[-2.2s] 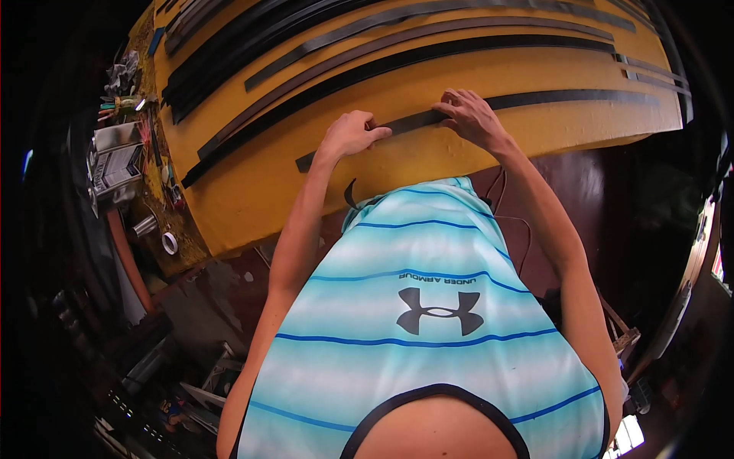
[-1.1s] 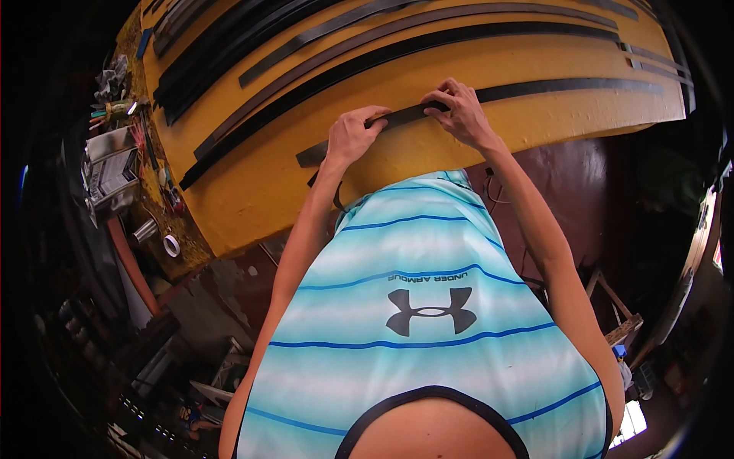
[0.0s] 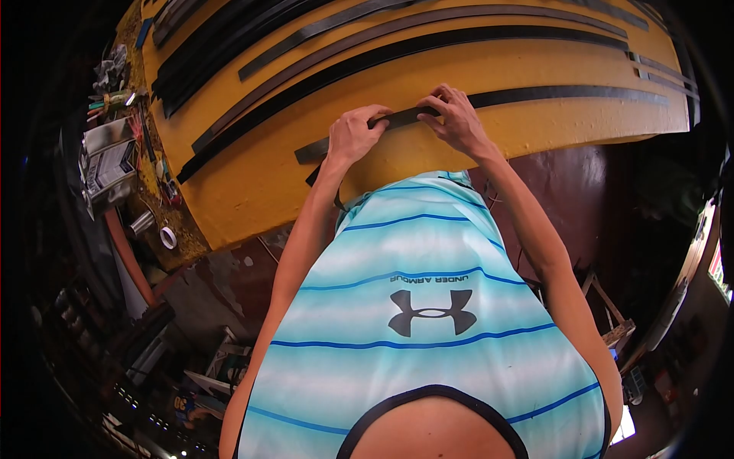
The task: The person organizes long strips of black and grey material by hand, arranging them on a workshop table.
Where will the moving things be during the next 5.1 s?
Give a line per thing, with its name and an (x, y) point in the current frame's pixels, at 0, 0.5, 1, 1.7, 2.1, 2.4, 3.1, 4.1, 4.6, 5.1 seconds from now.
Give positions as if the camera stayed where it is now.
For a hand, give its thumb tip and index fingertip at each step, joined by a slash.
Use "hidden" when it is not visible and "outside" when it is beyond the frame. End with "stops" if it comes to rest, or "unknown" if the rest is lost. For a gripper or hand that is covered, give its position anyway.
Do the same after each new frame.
long black strip: (489, 99) (483, 99) (477, 99) (475, 102) (445, 109) (451, 107) (442, 116) (453, 105) stops
left hand: (386, 122)/(388, 112) (386, 122)/(388, 113) (387, 123)/(387, 114) (387, 121)/(373, 107) (387, 123)/(372, 109) (397, 122)/(385, 108) (379, 133)/(369, 125) (341, 141)/(346, 127) stops
right hand: (422, 118)/(421, 106) (420, 118)/(420, 105) (417, 119)/(419, 106) (390, 151)/(379, 115) (458, 121)/(454, 93) (446, 114)/(436, 83) (435, 123)/(423, 107) (401, 128)/(391, 111) (393, 126)/(390, 114) (384, 128)/(381, 116)

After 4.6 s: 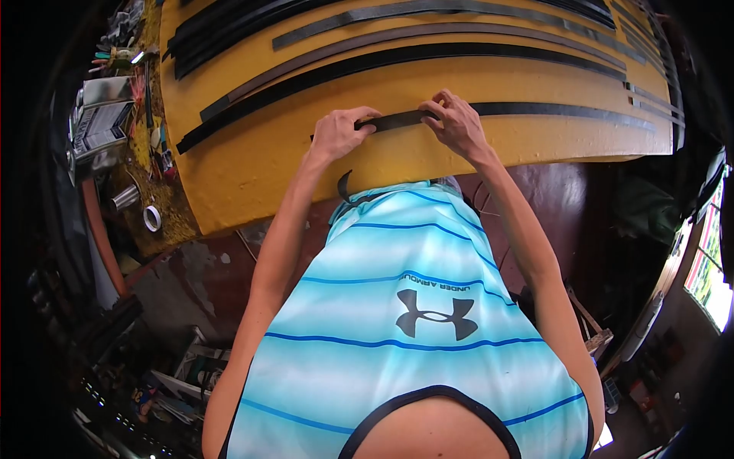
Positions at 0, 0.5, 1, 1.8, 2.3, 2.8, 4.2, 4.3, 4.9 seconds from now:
long black strip: (489, 108) (486, 108) (489, 108) (489, 109) (478, 108) (472, 109) (466, 110) (479, 110) (470, 113)
left hand: (374, 130)/(377, 117) (375, 129)/(378, 116) (375, 129)/(378, 115) (377, 128)/(378, 115) (381, 126)/(379, 116) (381, 128)/(379, 119) (378, 123)/(364, 118) stops
right hand: (426, 121)/(424, 109) (416, 121)/(416, 109) (416, 121)/(415, 109) (409, 123)/(411, 112) (408, 123)/(412, 109) (399, 126)/(406, 112) (466, 120)/(474, 93) (424, 130)/(421, 102) (380, 134)/(374, 117)

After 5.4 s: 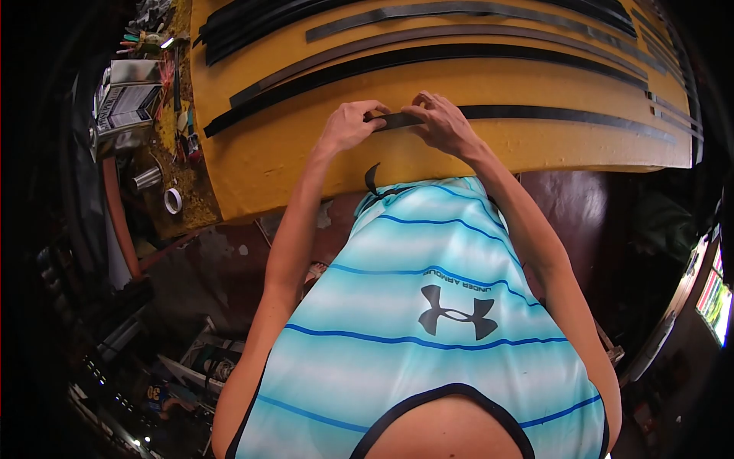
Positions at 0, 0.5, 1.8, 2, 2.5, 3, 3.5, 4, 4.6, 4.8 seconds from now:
left hand: (383, 123)/(384, 112) (381, 120)/(379, 112) (381, 118)/(379, 113) (381, 119)/(379, 112) (382, 119)/(381, 112) (368, 124)/(372, 114) (363, 124)/(368, 116) (361, 126)/(365, 116) (353, 132)/(354, 116) (354, 135)/(355, 117)
right hand: (410, 128)/(405, 112) (404, 129)/(402, 111) (401, 121)/(403, 111) (398, 122)/(402, 111) stops

